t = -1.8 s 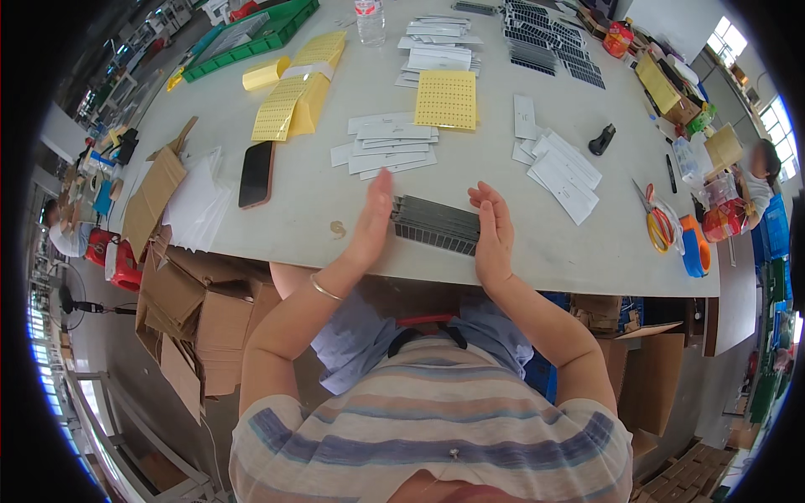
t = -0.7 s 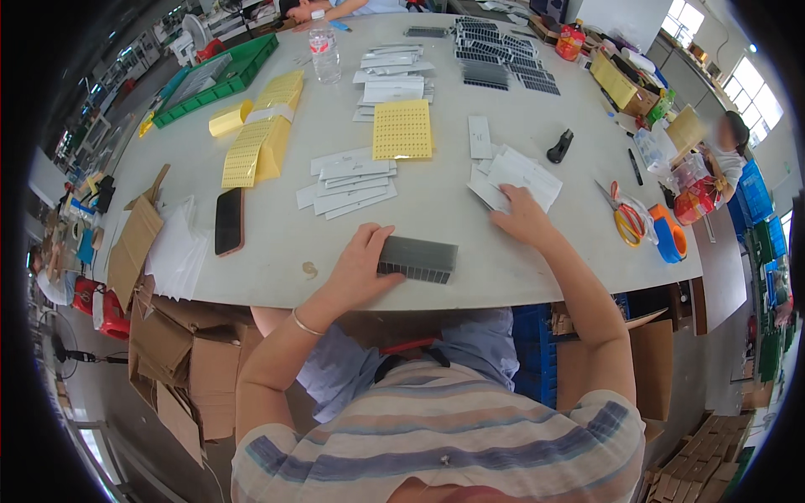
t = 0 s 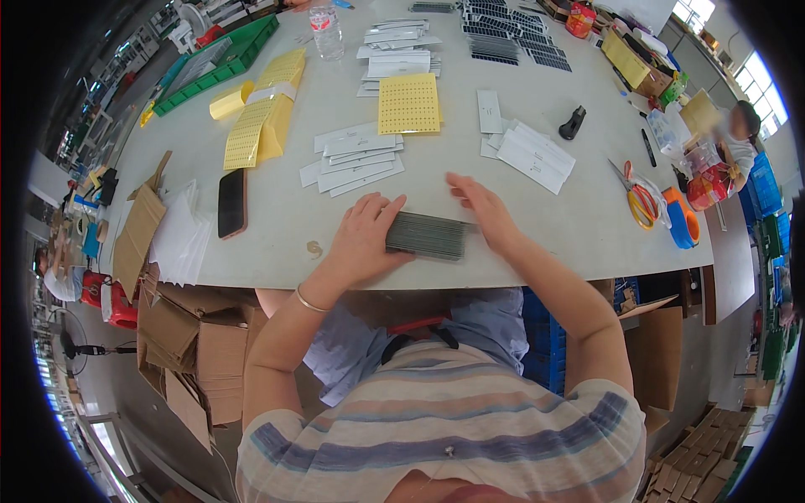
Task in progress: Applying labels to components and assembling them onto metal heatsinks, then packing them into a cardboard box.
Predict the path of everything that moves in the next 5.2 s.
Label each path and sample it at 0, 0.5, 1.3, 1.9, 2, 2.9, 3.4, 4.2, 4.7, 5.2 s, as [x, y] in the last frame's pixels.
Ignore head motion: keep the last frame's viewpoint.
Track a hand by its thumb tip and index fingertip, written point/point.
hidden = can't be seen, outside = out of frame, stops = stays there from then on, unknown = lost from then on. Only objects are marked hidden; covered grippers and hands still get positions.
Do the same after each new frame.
stack of dark thin panels: [425, 235] [422, 232] [411, 256] [407, 259] [409, 259] [413, 255] stops
left hand: [401, 256]/[403, 197] [401, 251]/[405, 196] [394, 271]/[415, 245] [398, 276]/[412, 248] [396, 276]/[412, 249] [397, 279]/[403, 257] stops
right hand: [455, 191]/[439, 188] [461, 194]/[441, 186] [425, 259]/[425, 222] [426, 258]/[421, 215] [431, 253]/[419, 214] [421, 275]/[421, 233] stops

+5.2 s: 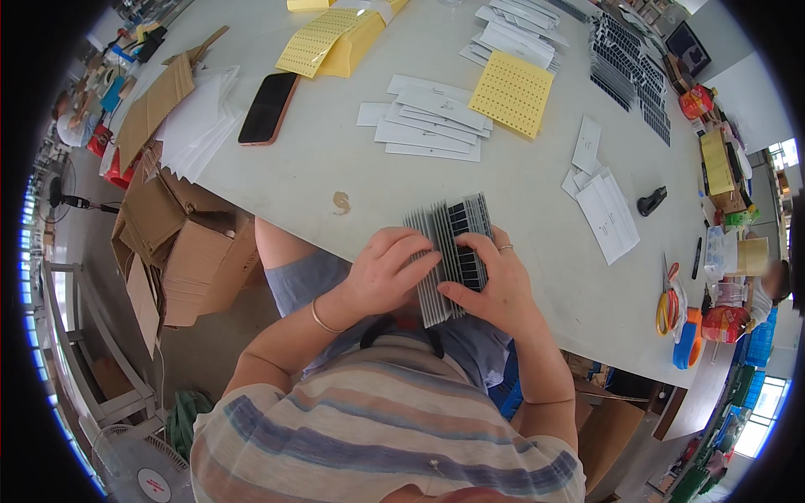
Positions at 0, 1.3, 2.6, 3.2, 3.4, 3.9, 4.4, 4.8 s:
small bunch of white-backed panels: [608, 216] [608, 216] [608, 216] [608, 216] [608, 216] [600, 202] [562, 225] [531, 217]
left hand: [417, 275]/[434, 254] [413, 269]/[428, 255] [411, 268]/[427, 256] [426, 235]/[477, 228] [435, 234]/[485, 235] [425, 231]/[483, 230] stops

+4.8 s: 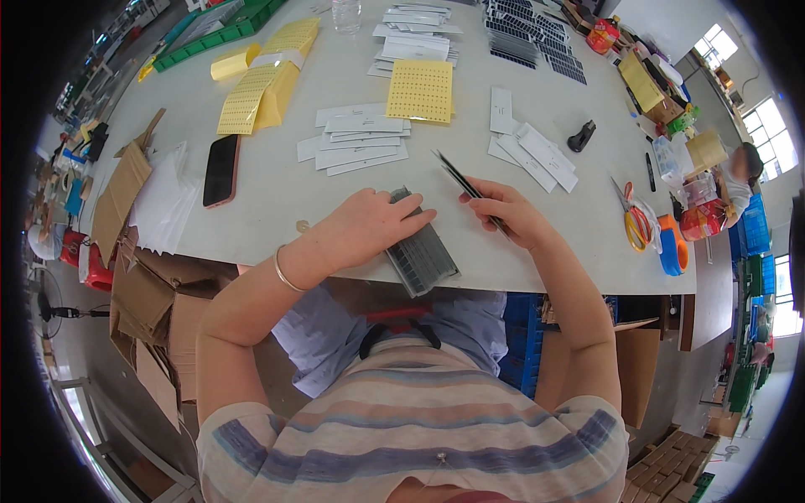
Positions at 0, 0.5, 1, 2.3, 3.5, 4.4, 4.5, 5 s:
stack of dark thin panels: [416, 246] [424, 245] [426, 247] [508, 238] [496, 277] [620, 356] [635, 372] [564, 352]
small bunch of white-backed panels: [469, 190] [440, 196] hidden hidden hidden hidden hidden hidden
left hand: [384, 229]/[429, 212] [390, 232]/[428, 213] [401, 229]/[449, 204] [483, 253]/[506, 210] [460, 271]/[507, 238] [581, 342]/[625, 311] [599, 341]/[630, 314] [607, 330]/[614, 312]
right hand: [471, 206]/[460, 186] [454, 218]/[442, 208] [445, 249]/[438, 225] [507, 268]/[534, 214] [490, 302]/[532, 275] [602, 382]/[641, 363] [618, 391]/[651, 379] [559, 374]/[575, 357]

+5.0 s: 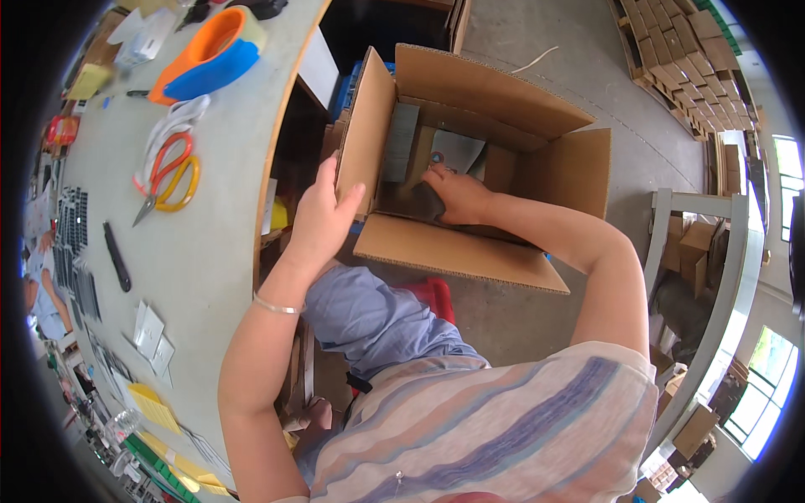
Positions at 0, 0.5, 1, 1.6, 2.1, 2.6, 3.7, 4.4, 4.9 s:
stack of dark thin panels: [413, 199] [404, 201] [401, 199] [400, 198] [400, 199] [400, 205] [388, 201] stops
right hand: [444, 211]/[426, 179] [433, 214]/[413, 184] [416, 213]/[411, 180] [413, 217]/[412, 176] [421, 213]/[411, 176] [416, 223]/[420, 220] [411, 199]/[412, 201] [402, 199]/[406, 202] [399, 204]/[400, 213]

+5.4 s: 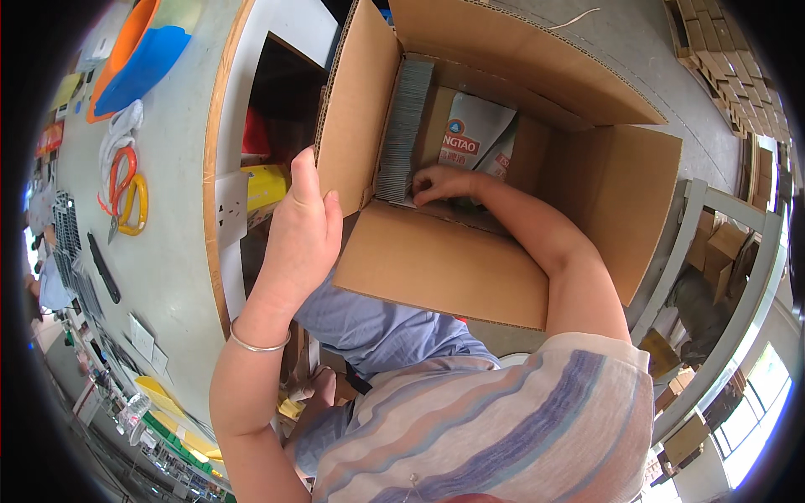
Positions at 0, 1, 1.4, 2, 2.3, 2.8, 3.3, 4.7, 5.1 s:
left hand: [331, 194]/[316, 148] [324, 191]/[309, 143] [325, 189]/[310, 143] [330, 187]/[317, 142] [325, 184]/[310, 139] [325, 183]/[311, 138] [329, 179]/[317, 133] [333, 181]/[321, 138] [329, 174]/[317, 130]
right hand: [413, 205]/[417, 200] [414, 193]/[419, 187] [409, 191]/[419, 184] [408, 197]/[422, 188] [406, 196]/[417, 187] [410, 175]/[417, 173] [407, 181]/[410, 182] [432, 110]/[418, 113] [435, 86]/[419, 96]

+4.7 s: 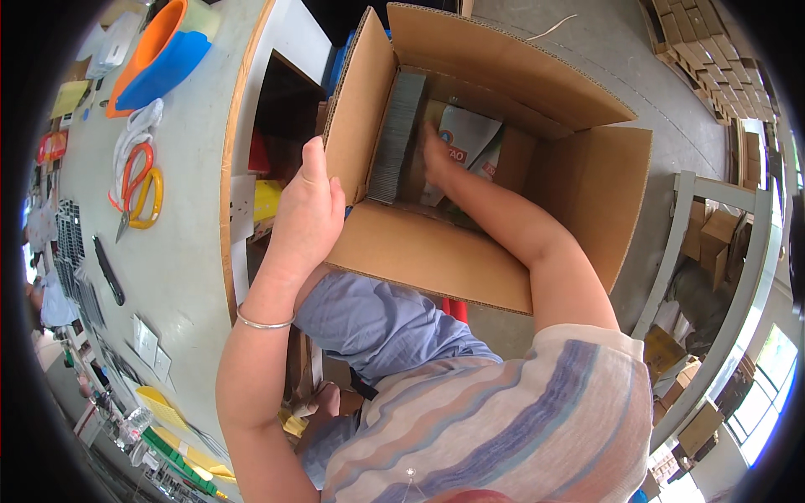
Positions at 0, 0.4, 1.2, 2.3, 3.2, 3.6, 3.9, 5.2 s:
bunch of brown cardboard sheets: hidden hidden hidden outside outside [357, 502] outside [349, 487]
left hand: [335, 179]/[324, 139] [332, 173]/[320, 132] [340, 168]/[323, 133] [354, 366]/[344, 353] outside outside/[381, 501] outside [374, 488]/[375, 483]
right hand: [423, 121]/[409, 125] [424, 97]/[410, 108] [423, 95]/[414, 113] [202, 242]/[189, 241] [194, 244]/[187, 225] [189, 239]/[187, 231] [182, 238]/[184, 234] [183, 190]/[182, 187]

